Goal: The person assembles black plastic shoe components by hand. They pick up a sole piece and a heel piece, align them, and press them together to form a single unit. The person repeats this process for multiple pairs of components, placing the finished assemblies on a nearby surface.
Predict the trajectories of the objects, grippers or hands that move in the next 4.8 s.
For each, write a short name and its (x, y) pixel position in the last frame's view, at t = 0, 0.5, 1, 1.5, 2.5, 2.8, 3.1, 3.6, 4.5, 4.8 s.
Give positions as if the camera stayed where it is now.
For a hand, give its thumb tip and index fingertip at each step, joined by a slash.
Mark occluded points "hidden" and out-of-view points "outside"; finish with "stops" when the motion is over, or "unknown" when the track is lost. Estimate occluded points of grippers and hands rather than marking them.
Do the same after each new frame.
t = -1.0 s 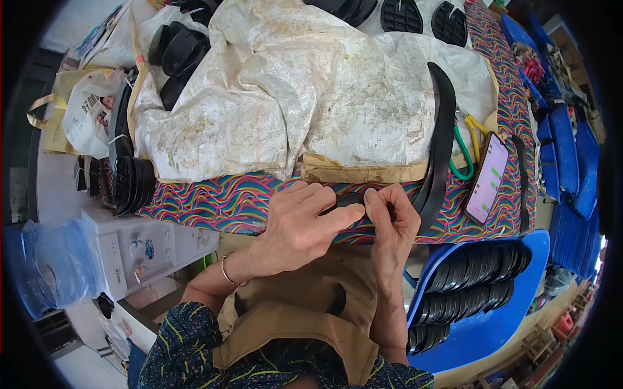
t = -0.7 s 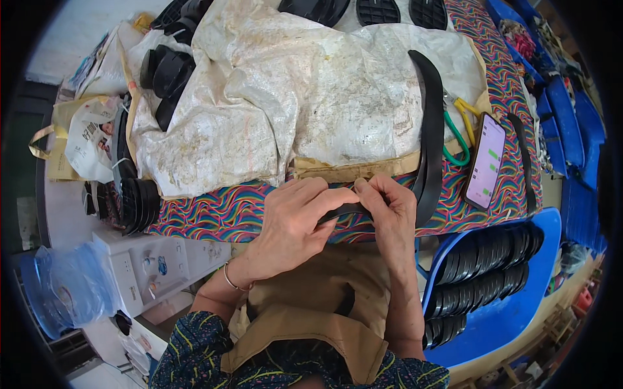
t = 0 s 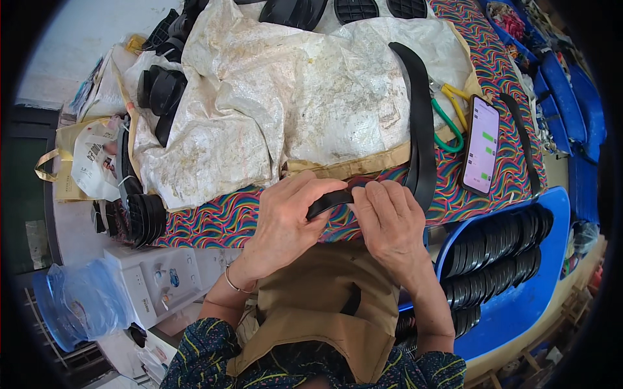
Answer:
black plastic heel piece: (336, 203) (331, 208) (337, 225) (358, 206) (346, 219) (337, 225) (333, 237) (331, 250) (332, 234) (296, 241)
left hand: (328, 211)/(338, 187) (315, 210)/(321, 193) (317, 247)/(334, 253) (310, 209)/(331, 196) (306, 198)/(329, 196) (303, 205)/(320, 203) (307, 211)/(322, 219) (319, 223)/(330, 220) (295, 230)/(321, 202) (242, 226)/(305, 193)
right hand: (357, 207)/(363, 195) (340, 217)/(357, 223) (387, 202)/(350, 211) (400, 226)/(380, 205) (393, 223)/(371, 197) (384, 219)/(362, 204) (371, 220)/(360, 218) (362, 206)/(370, 228) (371, 197)/(357, 217) (346, 225)/(322, 198)

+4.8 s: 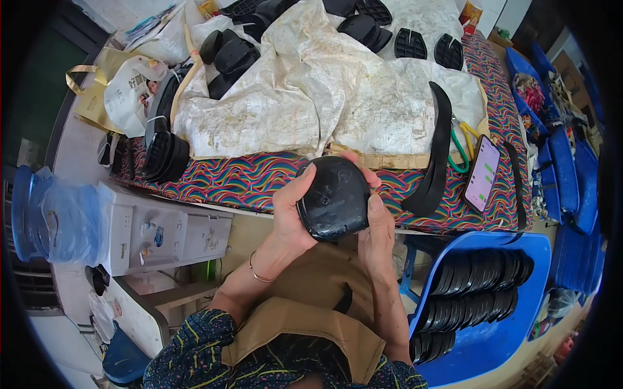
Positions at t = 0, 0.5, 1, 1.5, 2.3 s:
black plastic heel piece: (334, 198) (328, 210) (179, 147) (173, 151) (169, 149)
stained white woven sack: (324, 91) (324, 91) (324, 91) (324, 91) (321, 61)
left hand: (304, 162)/(356, 158) (280, 164)/(346, 168) (175, 128)/(183, 114) (191, 137)/(164, 122) (190, 154)/(171, 123)
right hand: (377, 196)/(358, 176) (358, 228)/(351, 195) (345, 239)/(340, 230) (355, 209)/(350, 204) (255, 102)/(261, 108)

